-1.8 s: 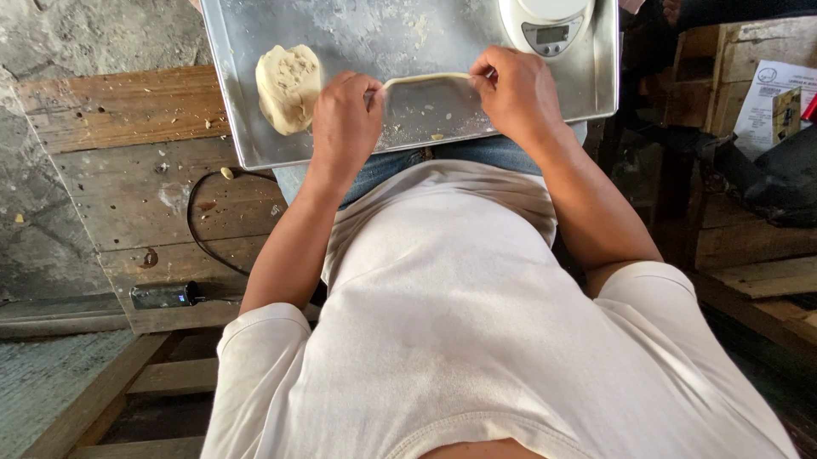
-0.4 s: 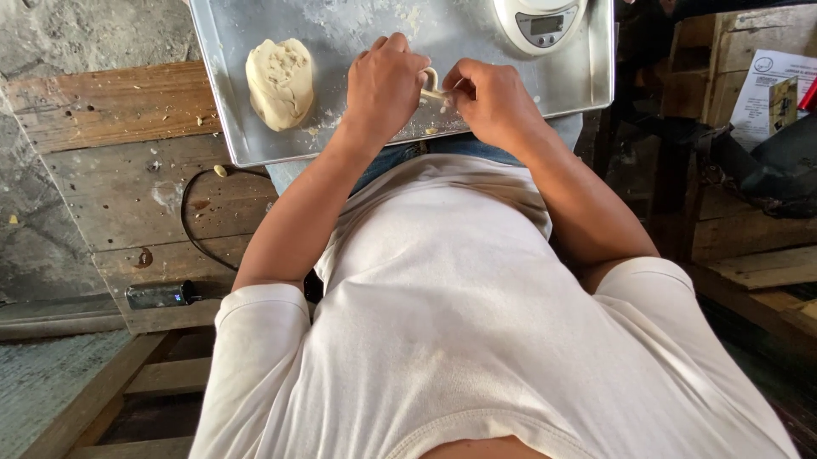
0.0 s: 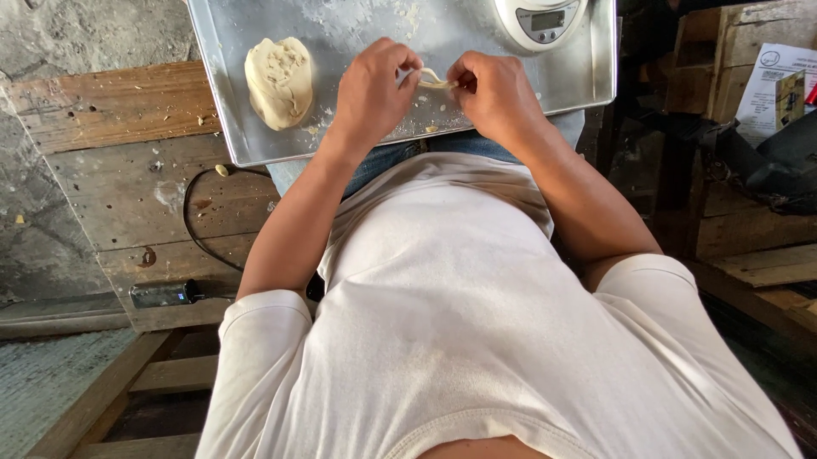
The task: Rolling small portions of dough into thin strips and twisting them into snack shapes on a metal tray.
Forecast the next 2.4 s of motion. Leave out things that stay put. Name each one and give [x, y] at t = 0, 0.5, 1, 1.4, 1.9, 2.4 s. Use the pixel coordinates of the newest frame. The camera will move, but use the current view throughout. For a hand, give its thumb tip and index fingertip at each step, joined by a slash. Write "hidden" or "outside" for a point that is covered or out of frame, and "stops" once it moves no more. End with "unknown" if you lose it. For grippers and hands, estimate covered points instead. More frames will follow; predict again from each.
left hand: [414, 73]/[416, 74] [417, 94]/[407, 93] [407, 91]/[410, 88] [412, 87]/[409, 86] [412, 91]/[410, 85] [405, 97]/[407, 98]
right hand: [456, 91]/[451, 85] [450, 79]/[458, 93] [451, 67]/[478, 100] [446, 63]/[484, 93] [458, 86]/[452, 79] [458, 72]/[450, 78]

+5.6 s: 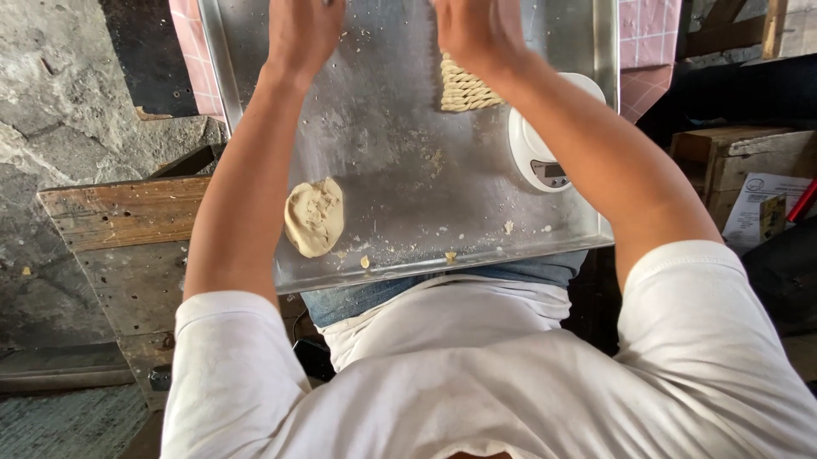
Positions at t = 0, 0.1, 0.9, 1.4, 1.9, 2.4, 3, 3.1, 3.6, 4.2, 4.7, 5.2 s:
large lump of dough: [314, 217] [314, 217] [327, 224] [314, 222] [306, 225] [341, 216] [293, 215] [301, 221] [340, 219] [296, 223] [307, 212] [302, 196]
left hand: [328, 5]/[324, 6] [341, 29]/[338, 16] [349, 233]/[325, 198] [318, 216]/[315, 200] [306, 221]/[295, 196] [358, 219]/[344, 196] [341, 207]/[276, 187] [329, 217]/[273, 188] [351, 225]/[346, 203] [334, 213]/[264, 180] [340, 200]/[316, 189] [315, 158]/[307, 170]
right hand: [457, 12]/[456, 28] [442, 44]/[432, 45] [418, 282]/[418, 265] [416, 280]/[419, 266] [419, 279]/[419, 270] [418, 279]/[419, 267] [419, 277]/[419, 265] [420, 277]/[419, 265] [417, 278]/[421, 267] stops

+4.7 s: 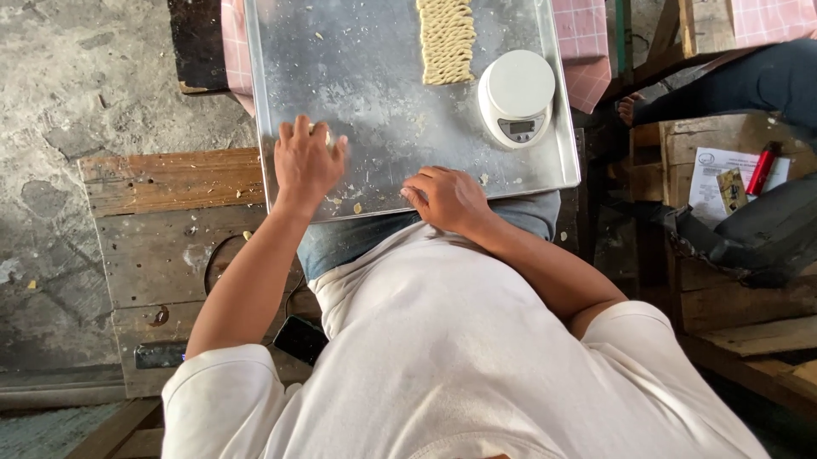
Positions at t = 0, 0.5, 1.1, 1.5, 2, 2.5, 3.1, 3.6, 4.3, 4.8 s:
large lump of dough: [314, 148] [310, 144] [318, 141] [317, 128] [313, 117] [324, 171] [311, 164] [299, 131] [305, 116] [305, 96]
left hand: [342, 141]/[323, 133] [323, 111]/[316, 124] [349, 161]/[313, 115] [339, 132]/[317, 116] [326, 91]/[315, 107] [337, 148]/[316, 138] [361, 165]/[321, 136] [357, 94]/[335, 61] [339, 112]/[321, 99] [357, 79]/[322, 83]

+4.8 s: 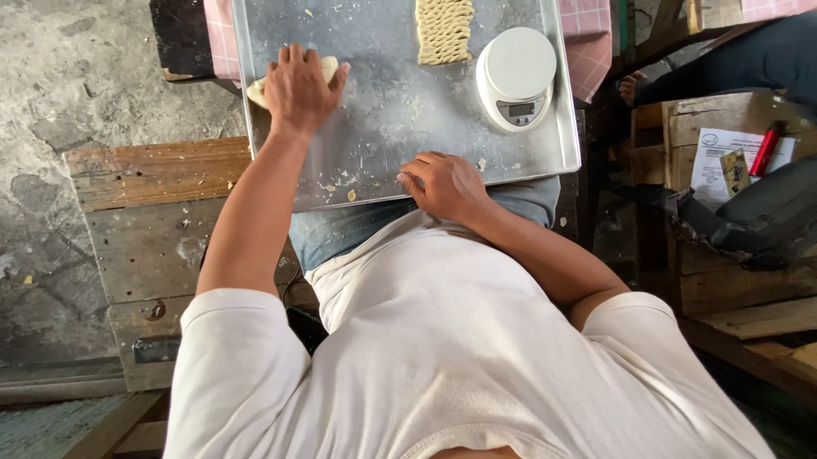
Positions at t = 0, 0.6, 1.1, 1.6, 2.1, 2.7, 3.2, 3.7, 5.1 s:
large lump of dough: [294, 82] [322, 147] [315, 119] [313, 92] [323, 143] [319, 149] [311, 147] [307, 151] [315, 150]
left hand: [348, 62]/[312, 68] [366, 147]/[336, 139] [359, 111]/[331, 82] [350, 50]/[334, 25] [375, 161]/[343, 121] [366, 143]/[348, 116] [355, 137]/[340, 115] [348, 139]/[340, 117] [410, 140]/[410, 132]
right hand: [403, 176]/[404, 175] [400, 176]/[407, 176] [403, 177]/[403, 175] [404, 176]/[405, 175] [400, 179]/[405, 177] [403, 178]/[406, 176] [388, 166]/[385, 156] [350, 126]/[365, 135] [414, 138]/[411, 135]

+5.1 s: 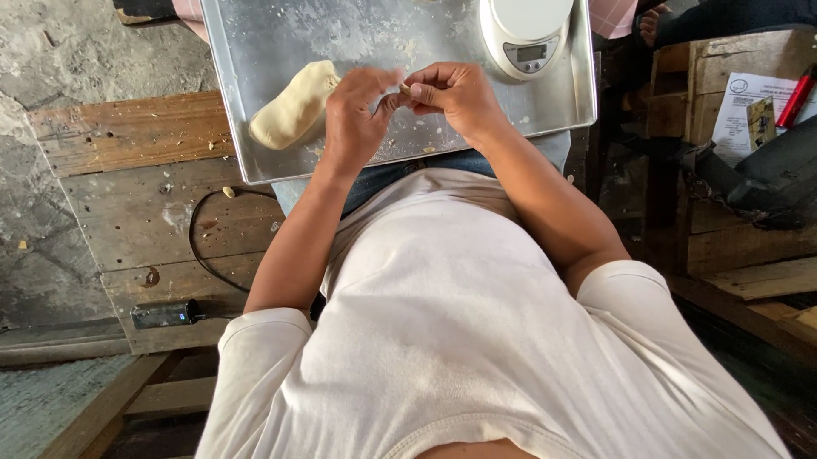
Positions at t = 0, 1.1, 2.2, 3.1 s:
small piece of dough: [403, 89] hidden [542, 10] hidden
left hand: [404, 91]/[403, 81] [405, 91]/[401, 77] [401, 90]/[400, 76] [418, 102]/[410, 78]

